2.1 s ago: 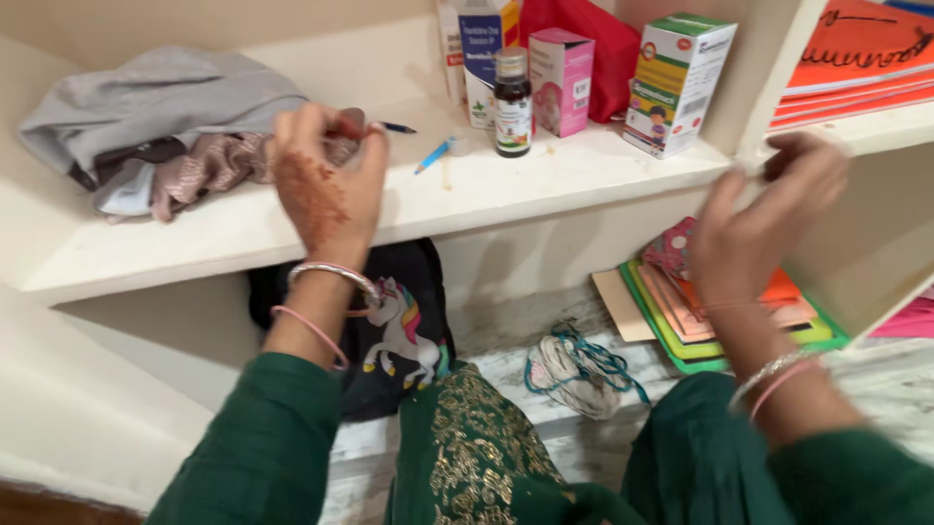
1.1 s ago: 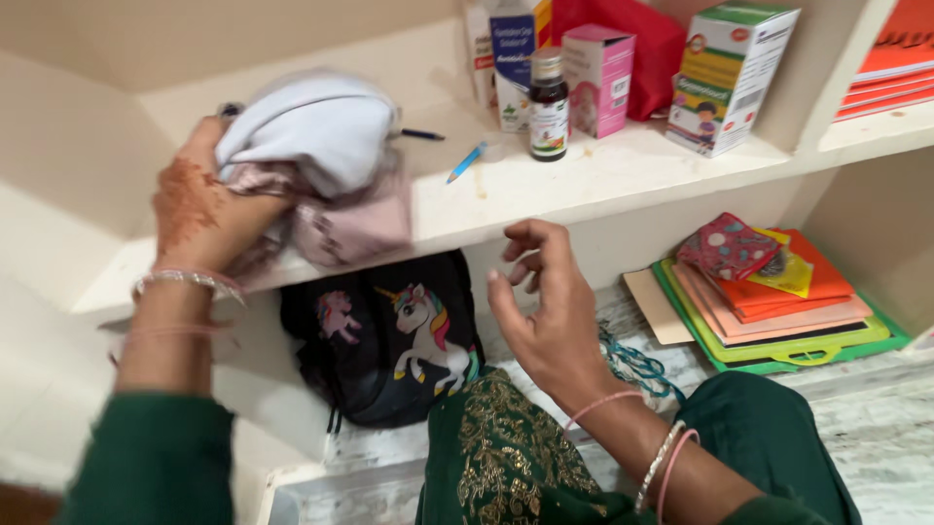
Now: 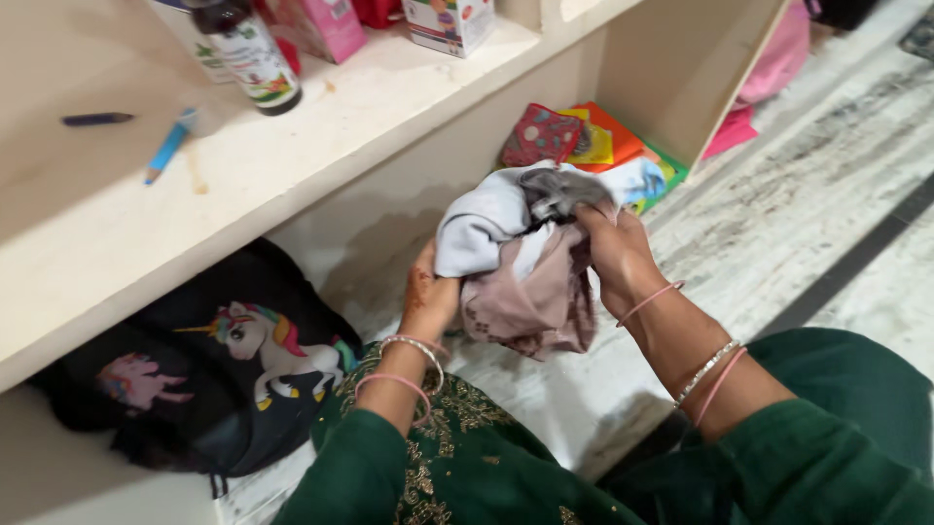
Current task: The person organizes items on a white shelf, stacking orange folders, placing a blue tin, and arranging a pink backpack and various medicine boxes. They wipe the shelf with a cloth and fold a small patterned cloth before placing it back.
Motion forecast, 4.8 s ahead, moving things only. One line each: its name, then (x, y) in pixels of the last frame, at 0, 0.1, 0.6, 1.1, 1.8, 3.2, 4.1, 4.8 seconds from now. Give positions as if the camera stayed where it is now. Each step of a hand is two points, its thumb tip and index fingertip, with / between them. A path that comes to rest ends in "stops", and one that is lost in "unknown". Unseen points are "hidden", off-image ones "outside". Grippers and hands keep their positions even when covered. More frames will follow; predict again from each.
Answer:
bundle of grey and mauve clothes: (522, 255) (520, 266) (560, 318) (574, 353) stops
small white and blue patterned cloth: (628, 182) (612, 181) (581, 177) (566, 269) (590, 250) (488, 278) (482, 276) (505, 218)
left hand: (469, 250)/(460, 233) (461, 245)/(456, 237) (515, 224)/(489, 198) (508, 208)/(552, 218) (493, 211)/(528, 221) (410, 242)/(463, 231) (392, 247)/(410, 244) (359, 206)/(375, 226)
right hand: (583, 207)/(578, 197) (592, 203)/(589, 189) (580, 182)/(573, 183) (598, 213)/(607, 166) (516, 305)/(503, 228) (582, 223)/(508, 253) (583, 216)/(561, 217) (635, 144)/(611, 158)

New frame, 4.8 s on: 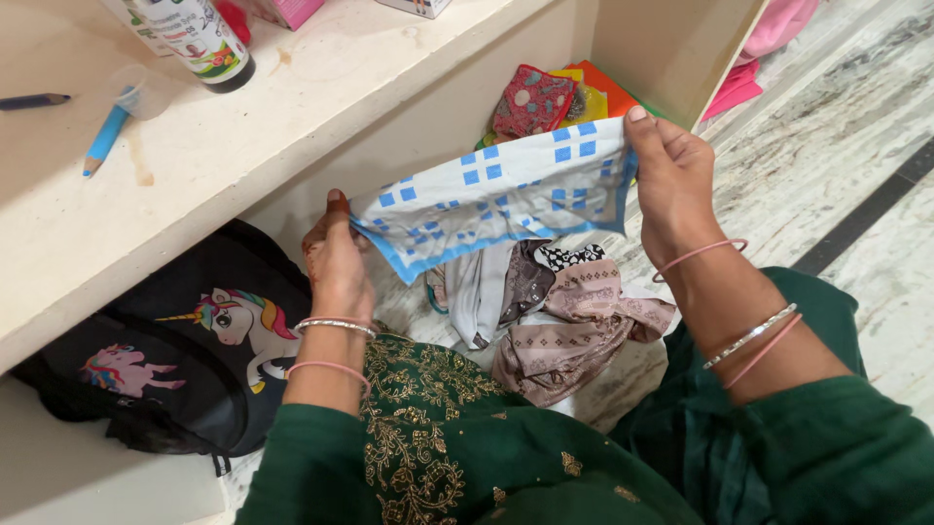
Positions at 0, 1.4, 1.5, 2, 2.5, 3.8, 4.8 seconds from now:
small white and blue patterned cloth: (496, 197) (465, 208) (461, 208) (502, 195) (492, 267) (473, 246) (490, 204)
left hand: (339, 189)/(357, 210) (475, 234)/(442, 173) (457, 238)/(425, 183) (448, 217)/(411, 167) (465, 231)/(475, 220) (448, 241)/(461, 199) (443, 199)/(448, 191)
right hand: (636, 111)/(609, 127) (486, 219)/(465, 161) (497, 210)/(475, 146) (516, 159)/(475, 122) (581, 131)/(579, 122) (535, 187)/(537, 217) (531, 178)/(524, 175)

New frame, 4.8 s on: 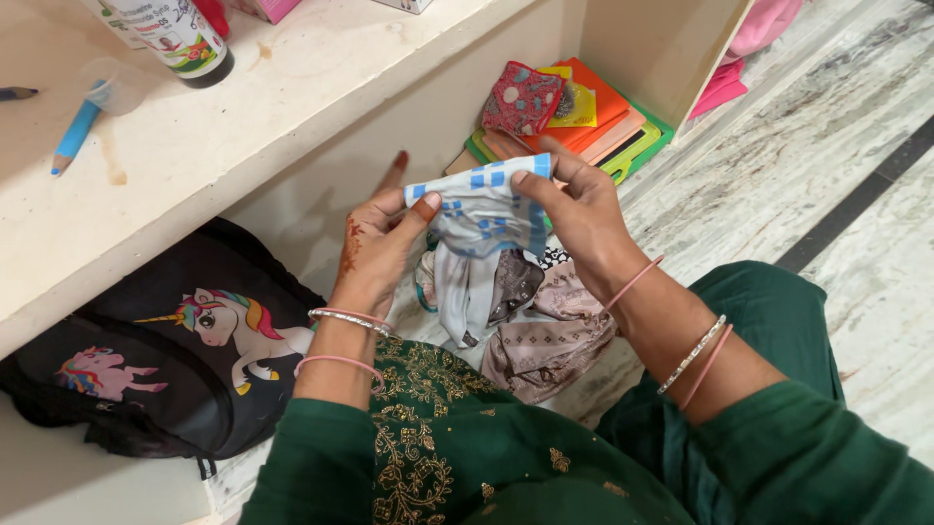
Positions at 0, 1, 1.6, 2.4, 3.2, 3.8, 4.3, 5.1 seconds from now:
small white and blue patterned cloth: (482, 207) (489, 225) (489, 211) (442, 222) (334, 200) outside outside outside
short light blue pencil: (74, 137) (74, 137) (74, 137) (74, 137) (74, 137) (74, 137) (74, 137) (14, 124)
left hand: (434, 201)/(439, 194) (467, 247)/(466, 199) (467, 246)/(449, 210) (409, 220)/(436, 210) (335, 223)/(308, 211) outside outside outside/(8, 99)
right hand: (522, 181)/(515, 178) (531, 211)/(518, 186) (513, 196)/(514, 182) (455, 271)/(432, 246) (373, 193)/(398, 179) outside outside/(54, 173) (87, 108)/(57, 85)

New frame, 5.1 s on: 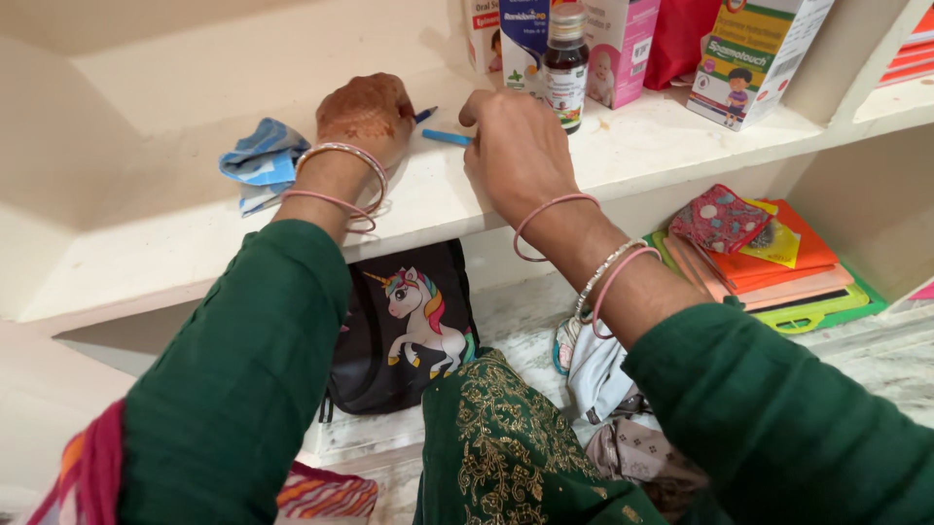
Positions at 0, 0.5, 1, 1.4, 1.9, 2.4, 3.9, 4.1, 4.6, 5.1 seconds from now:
short dark navy pencil: (422, 115) (393, 123) (363, 131) (338, 138) (338, 138) (338, 138) hidden hidden hidden hidden
short light blue pencil: (448, 139) (416, 155) (374, 148) (340, 142) stops
brown medicine bottle: (563, 70) (563, 70) (563, 70) (563, 70) (519, 63) (483, 73) (343, 109) stops
blue and yellow medicine box: (524, 44) (524, 44) (524, 44) (524, 44) (516, 0) (476, 5) (327, 49) stops
pink medicine box: (619, 51) (619, 51) (619, 51) (619, 51) (619, 51) (554, 64) (405, 87) stops
green and white medicine box: (756, 61) (756, 61) (756, 61) (756, 61) (713, 25) (634, 45) (702, 37) (715, 33) (651, 11) outside
white Ondansetron medicine box: (483, 35) (483, 35) (483, 35) (483, 35) outside outside outside (485, 13) stops
red fabric bag: (679, 41) (679, 41) (679, 41) (679, 41) (679, 41) (679, 41) (677, 1) (648, 8) (586, 61) (563, 66)
dropper with red bulb: (564, 99) (564, 99) (564, 99) (564, 99) (564, 99) (518, 114) (387, 138) stops
left hand: (400, 120)/(402, 116) (408, 132)/(410, 122) (357, 127)/(364, 124) (581, 82)/outside (561, 80)/(480, 5) (525, 77)/(473, 37) (573, 88)/outside (556, 105)/(543, 3) (501, 103)/(507, 81) (494, 120)/(506, 91)
right hand: (478, 138)/(470, 122) (439, 146)/(430, 139) (459, 132)/(453, 122) (681, 95)/(769, 15) (663, 79)/(740, 19) (593, 99)/(625, 41) (671, 85)/(761, 1) (678, 92)/(768, 17) (634, 79)/(650, 71) (596, 71)/(607, 41)

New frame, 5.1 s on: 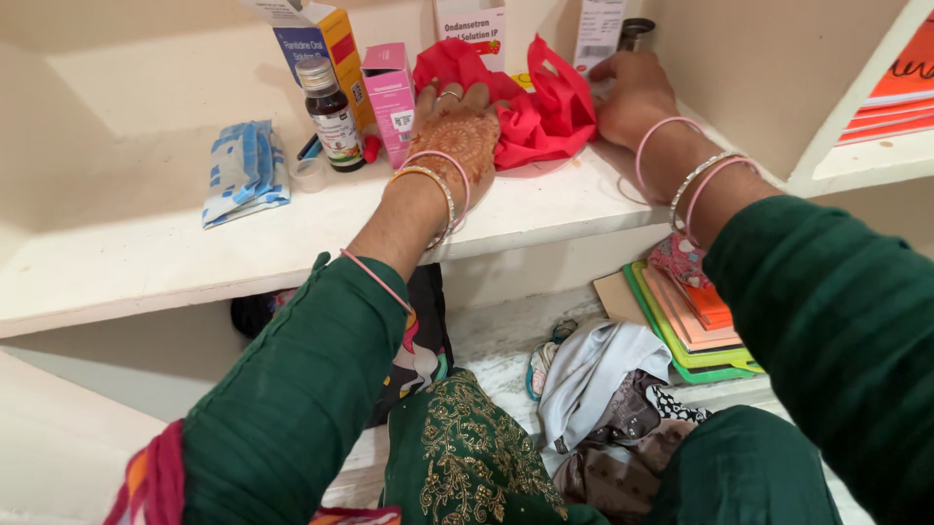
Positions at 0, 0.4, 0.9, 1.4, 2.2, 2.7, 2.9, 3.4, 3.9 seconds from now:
green and white medicine box: (598, 35) (608, 46) (636, 23) (636, 23) (636, 23) (636, 23) (636, 23) (636, 23) (675, 10)
red fabric bag: (525, 105) (529, 109) (611, 117) (715, 125) (657, 75) (694, 69) (716, 64) (755, 87) (781, 62)
left hand: (479, 143)/(493, 116) (483, 143)/(498, 112) (529, 124)/(565, 69) (587, 51)/(555, 13) (586, 46)/(611, 49) (645, 80)/(661, 83) (655, 86)/(645, 79) (680, 89)/(688, 71) (660, 61)/(656, 14)
right hand: (584, 106)/(597, 78) (586, 105)/(623, 75) (612, 90)/(614, 61) (710, 94)/(723, 50) (593, 114)/(717, 46) (672, 97)/(691, 78) (705, 111)/(752, 70) (733, 129)/(728, 93) (714, 146)/(711, 82)

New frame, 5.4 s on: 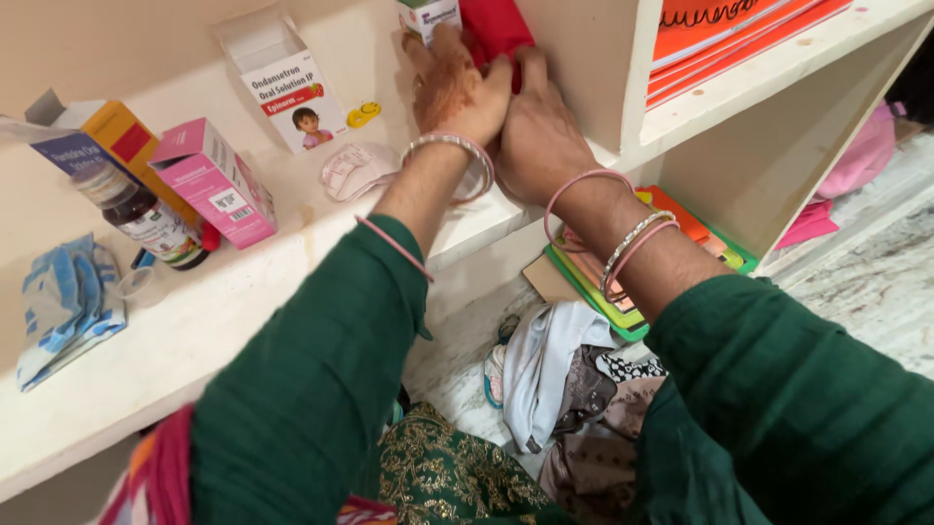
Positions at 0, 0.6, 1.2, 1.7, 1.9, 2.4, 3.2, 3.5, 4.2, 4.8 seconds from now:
pink medicine box: (213, 182) (213, 182) (221, 167) (229, 152) (285, 78) (446, 70) (443, 54) (445, 54) (435, 53) (412, 86)
green and white medicine box: (430, 20) (433, 33) (374, 62) stops
red fabric bag: (496, 32) (493, 47) (365, 128) stops
left hand: (502, 66)/(459, 36) (486, 74)/(416, 42) (230, 127)/(138, 89) (235, 158)/(190, 151) (305, 118)/(247, 82) (481, 90)/(425, 61) (453, 84)/(436, 72) (458, 94)/(443, 69) (440, 87)/(427, 70) (139, 143)/(70, 135)
right hand: (487, 144)/(493, 93) (508, 146)/(500, 100) (266, 204)/(265, 130) (230, 209)/(243, 122) (289, 114)/(298, 61) (459, 85)/(486, 68) (458, 94)/(478, 80) (469, 102)/(476, 88) (453, 95)/(467, 86) (274, 312)/(262, 243)

